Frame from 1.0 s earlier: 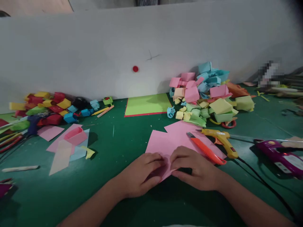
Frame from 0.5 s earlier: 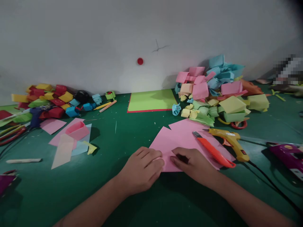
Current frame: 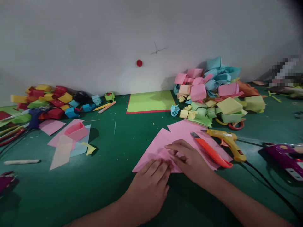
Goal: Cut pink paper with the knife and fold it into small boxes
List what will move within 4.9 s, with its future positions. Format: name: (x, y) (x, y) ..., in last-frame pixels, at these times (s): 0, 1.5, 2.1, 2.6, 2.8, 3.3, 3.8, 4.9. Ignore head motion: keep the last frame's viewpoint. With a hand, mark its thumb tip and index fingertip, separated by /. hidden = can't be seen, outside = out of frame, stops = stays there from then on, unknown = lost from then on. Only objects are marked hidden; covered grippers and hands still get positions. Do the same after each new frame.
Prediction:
pink paper sheet: (161, 153) (160, 144) (160, 145) (160, 144) (160, 145) (160, 145) (162, 146) (157, 148)
left hand: (170, 188)/(172, 169) (165, 182)/(166, 158) (165, 182)/(166, 157) (166, 182)/(166, 156) (165, 182)/(166, 156) (167, 186)/(165, 157) (137, 180)/(141, 156) (144, 162)/(151, 156)
right hand: (174, 155)/(164, 149) (170, 162)/(163, 148) (171, 161)/(163, 147) (174, 156)/(164, 147) (173, 159)/(164, 155) (176, 164)/(170, 162) (187, 168)/(177, 160) (171, 171)/(164, 164)

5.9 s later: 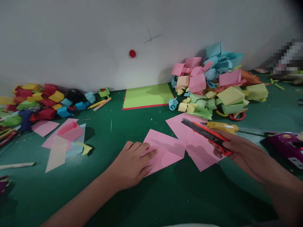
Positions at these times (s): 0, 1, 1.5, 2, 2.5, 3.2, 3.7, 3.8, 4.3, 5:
orange utility knife: (207, 135) (173, 144) (169, 146) (168, 148) (170, 149) (171, 148) (173, 149) (174, 149) (176, 150) (178, 150)
left hand: (152, 166)/(157, 152) (150, 186)/(157, 160) (150, 186)/(158, 160) (151, 186)/(158, 160) (153, 184)/(159, 161) stops
right hand: (221, 139)/(206, 130) (178, 147)/(176, 145) (173, 149)/(171, 146) (173, 152)/(169, 149) (175, 154)/(171, 149) (178, 152)/(174, 147) (181, 153)/(177, 146) (181, 153)/(177, 146) (184, 154)/(179, 148) (186, 156)/(182, 149)

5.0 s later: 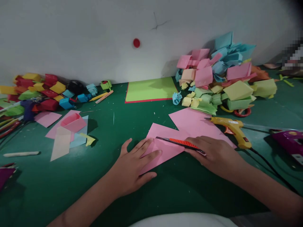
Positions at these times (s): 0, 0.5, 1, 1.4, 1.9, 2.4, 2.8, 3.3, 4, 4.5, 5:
orange utility knife: (181, 143) (184, 144) (186, 144) (188, 145) (190, 146) (193, 147) (194, 147) (196, 148) (201, 150) (206, 151) (210, 152)
right hand: (189, 149)/(184, 142) (192, 149)/(187, 143) (194, 150)/(189, 144) (196, 151)/(191, 145) (198, 153)/(194, 147) (203, 153)/(197, 151) (204, 153)/(198, 152) (206, 154)/(199, 151) (213, 156)/(204, 149) (216, 158)/(208, 149) (220, 160)/(213, 150)

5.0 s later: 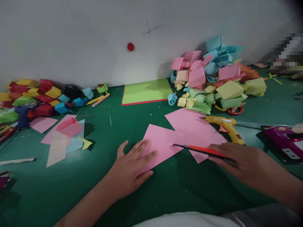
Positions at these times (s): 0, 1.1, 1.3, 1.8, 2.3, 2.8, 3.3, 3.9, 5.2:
pink paper sheet: (156, 148) (156, 147) (156, 147) (157, 148) (156, 148) (155, 146) (150, 149) (147, 156) (144, 157)
orange utility knife: (205, 151) (213, 152) (215, 152) (220, 153) (227, 155) (232, 138) (209, 122) (192, 131) (195, 130)
left hand: (149, 168)/(157, 153) (149, 168)/(157, 153) (149, 168)/(156, 154) (149, 168)/(157, 154) (149, 168)/(157, 154) (144, 163)/(155, 154) (139, 162)/(151, 153) (133, 158)/(146, 157) (135, 159)/(143, 156)
right hand: (214, 158)/(208, 149) (223, 160)/(215, 151) (224, 160)/(217, 151) (229, 162)/(222, 153) (235, 161)/(226, 152) (242, 142)/(240, 138) (222, 129)/(210, 123) (194, 139)/(187, 125) (174, 147)/(168, 143)

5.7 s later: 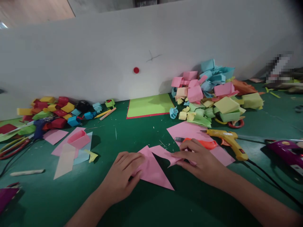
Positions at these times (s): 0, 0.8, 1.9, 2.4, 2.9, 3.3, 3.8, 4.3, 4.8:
pink paper sheet: (150, 170) (134, 190) (134, 190) (134, 190) (134, 190) (134, 190) (134, 190) (134, 190) (137, 181)
pink paper strip: (164, 154) (158, 193) hidden (63, 150) (65, 152) stops
left hand: (138, 169)/(147, 159) (133, 167)/(140, 167) unknown
right hand: (179, 160)/(171, 157) (177, 175)/(168, 155) (178, 168)/(168, 152) (179, 170)/(168, 160) (179, 170)/(167, 165) (178, 171)/(167, 168) (178, 171)/(168, 168) (178, 172)/(168, 168) (177, 170)/(165, 164)

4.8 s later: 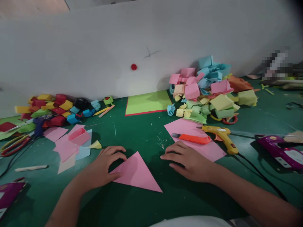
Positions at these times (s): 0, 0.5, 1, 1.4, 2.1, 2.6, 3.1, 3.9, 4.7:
pink paper sheet: (135, 174) (138, 162) (141, 156) (147, 153) (148, 162) (151, 159) (156, 163) (156, 164) (157, 175)
left hand: (122, 170)/(126, 160) (126, 166)/(128, 151) (126, 158)/(124, 152) (124, 156)/(126, 157) (125, 158)/(131, 159) (128, 160)/(136, 154) (133, 163)/(142, 161) (136, 165)/(147, 158) (144, 205)/(157, 170)
right hand: (172, 163)/(162, 159) (172, 164)/(162, 159) (175, 164)/(164, 160) (175, 163)/(167, 160) (175, 165)/(167, 163) (175, 162)/(167, 162) (178, 162)/(168, 163) (178, 165)/(168, 166) (185, 170)/(165, 167)

